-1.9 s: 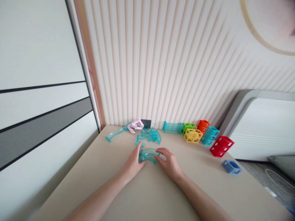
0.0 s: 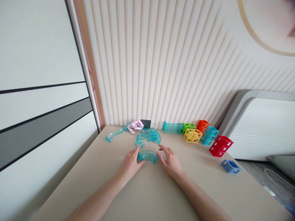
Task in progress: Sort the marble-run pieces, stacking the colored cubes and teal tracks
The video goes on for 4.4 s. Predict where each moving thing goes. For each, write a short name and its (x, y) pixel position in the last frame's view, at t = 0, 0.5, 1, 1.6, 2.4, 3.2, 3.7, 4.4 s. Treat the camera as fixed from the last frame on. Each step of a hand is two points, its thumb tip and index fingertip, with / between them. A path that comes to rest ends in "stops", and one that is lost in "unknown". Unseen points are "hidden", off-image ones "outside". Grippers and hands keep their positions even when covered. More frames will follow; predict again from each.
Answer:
curved teal track: (155, 135) (155, 135) (155, 135) (155, 135) (154, 136) (159, 130) (157, 129) (156, 128)
right hand: (158, 153)/(158, 146) (161, 149)/(159, 150) (161, 150)/(159, 150) (162, 140)/(161, 137) (156, 135)/(157, 137) (161, 135)/(161, 132) (161, 133)/(159, 131) (162, 130)/(161, 129)

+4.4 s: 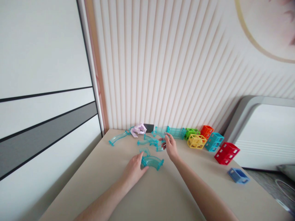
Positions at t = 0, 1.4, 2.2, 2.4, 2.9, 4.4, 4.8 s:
curved teal track: (160, 133) (153, 157) stops
right hand: (166, 135)/(164, 134) (159, 164)/(160, 157) (160, 165)/(161, 156) (160, 166)/(161, 157) (159, 166)/(161, 153) (160, 165)/(160, 151) (159, 166)/(160, 150)

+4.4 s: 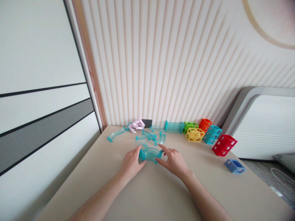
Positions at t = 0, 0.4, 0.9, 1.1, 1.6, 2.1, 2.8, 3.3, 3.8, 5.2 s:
stack of curved teal tracks: (151, 155) (150, 155) (150, 155) (150, 155) (150, 155) (150, 155) (151, 155) (163, 153) (178, 142) (177, 136)
curved teal track: (151, 151) (151, 151) (150, 151) (150, 151) (151, 151) (151, 151) (151, 151) (163, 149) (178, 140) (177, 134)
left hand: (143, 159)/(143, 146) (146, 159)/(141, 150) (145, 157)/(140, 153) (145, 157)/(140, 154) (144, 158)/(139, 156) (144, 159)/(139, 157) (145, 160)/(139, 157) (147, 159)/(140, 158) (143, 157)/(140, 158) (137, 144)/(137, 144)
right hand: (158, 159)/(158, 145) (157, 159)/(158, 144) (157, 160)/(159, 142) (157, 160)/(158, 142) (157, 160)/(159, 142) (157, 159)/(160, 142) (158, 159)/(161, 141) (170, 158)/(174, 142) (184, 146)/(187, 135) (182, 140)/(184, 133)

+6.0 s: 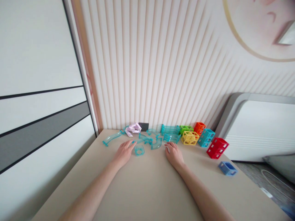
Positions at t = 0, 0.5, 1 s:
right hand: (167, 148)/(164, 146) (171, 148)/(170, 142) (171, 148)/(169, 142)

